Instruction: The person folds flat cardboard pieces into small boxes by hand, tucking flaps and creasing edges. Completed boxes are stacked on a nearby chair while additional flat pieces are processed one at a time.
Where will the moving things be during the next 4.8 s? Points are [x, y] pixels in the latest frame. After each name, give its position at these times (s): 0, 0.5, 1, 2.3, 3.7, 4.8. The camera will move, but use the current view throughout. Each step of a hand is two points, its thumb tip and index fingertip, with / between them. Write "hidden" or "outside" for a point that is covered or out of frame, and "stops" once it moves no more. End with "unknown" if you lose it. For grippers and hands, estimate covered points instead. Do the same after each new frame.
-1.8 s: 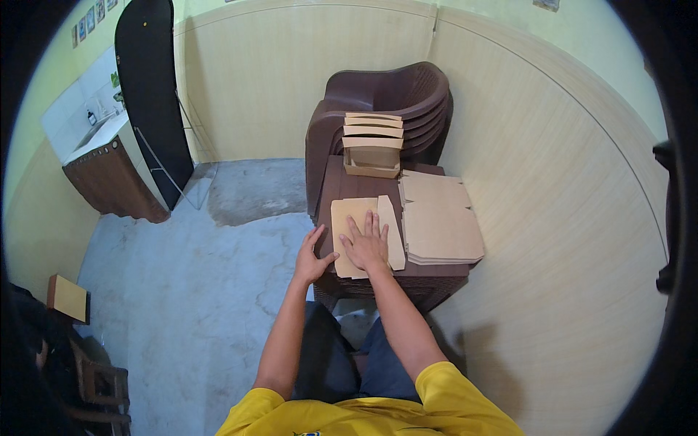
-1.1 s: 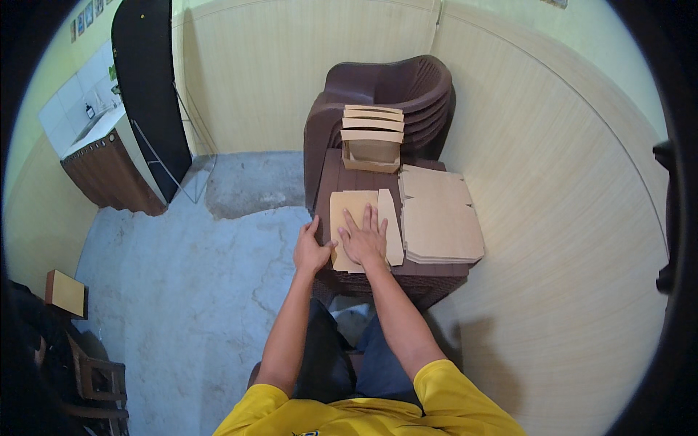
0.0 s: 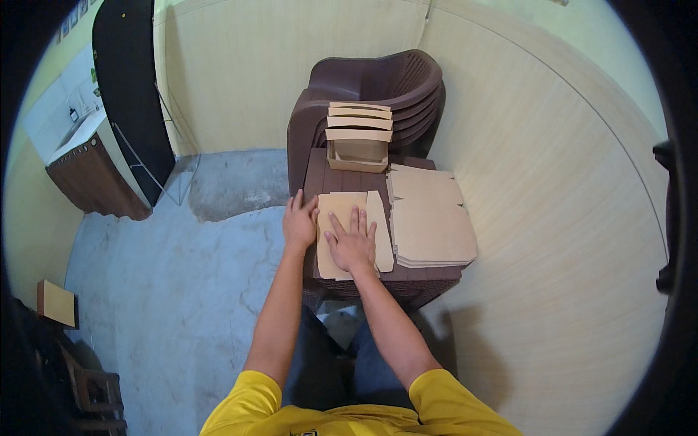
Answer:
brown cardboard box blank: [352, 233] [327, 239] [331, 247] [320, 233] [329, 218] [332, 209]
left hand: [316, 210]/[311, 189] [332, 296]/[327, 281] [314, 275]/[290, 224] [282, 219]/[265, 218] [311, 267]/[298, 260] [311, 256]/[306, 243]
right hand: [328, 232]/[334, 212] [310, 261]/[308, 224] [337, 282]/[358, 243] [359, 281]/[351, 264] [360, 260]/[364, 240] [358, 249]/[381, 220]

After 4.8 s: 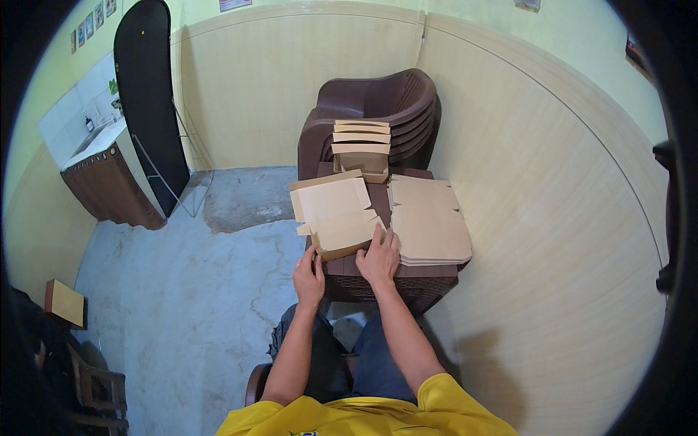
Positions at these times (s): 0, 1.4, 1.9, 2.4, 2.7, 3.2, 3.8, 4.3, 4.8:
left hand: [319, 256]/[314, 245] [367, 252]/[363, 238] [360, 246]/[355, 239] [359, 245]/[356, 241] [361, 246]/[358, 239] [357, 253]/[356, 244] [358, 247]/[357, 242] stops
right hand: [362, 251]/[382, 224] [368, 238]/[370, 230] [364, 239]/[367, 229] [365, 241]/[371, 233] [365, 242]/[372, 237] stops

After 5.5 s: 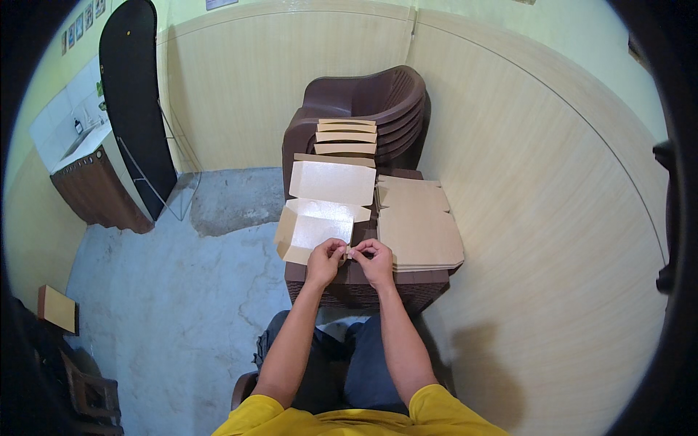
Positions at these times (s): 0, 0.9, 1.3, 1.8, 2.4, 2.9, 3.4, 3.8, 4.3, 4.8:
brown cardboard box blank: [327, 207] [327, 208] [323, 210] [320, 230] [317, 221] [318, 218] [307, 242] [309, 253] [309, 246] [311, 244]
left hand: [344, 247]/[345, 246] [347, 246]/[346, 242] [357, 262]/[355, 250] [353, 265]/[349, 249] [354, 259]/[347, 237] [354, 260]/[351, 247] [352, 233]/[344, 232] [340, 240]/[335, 239] [339, 243]/[340, 237] [340, 240]/[343, 236]
right hand: [350, 252]/[356, 248] [349, 248]/[355, 241] [358, 241]/[359, 239] [364, 243]/[365, 237] [354, 236]/[352, 217] [350, 215]/[357, 217] [350, 236]/[353, 226] [351, 246]/[353, 234] stops

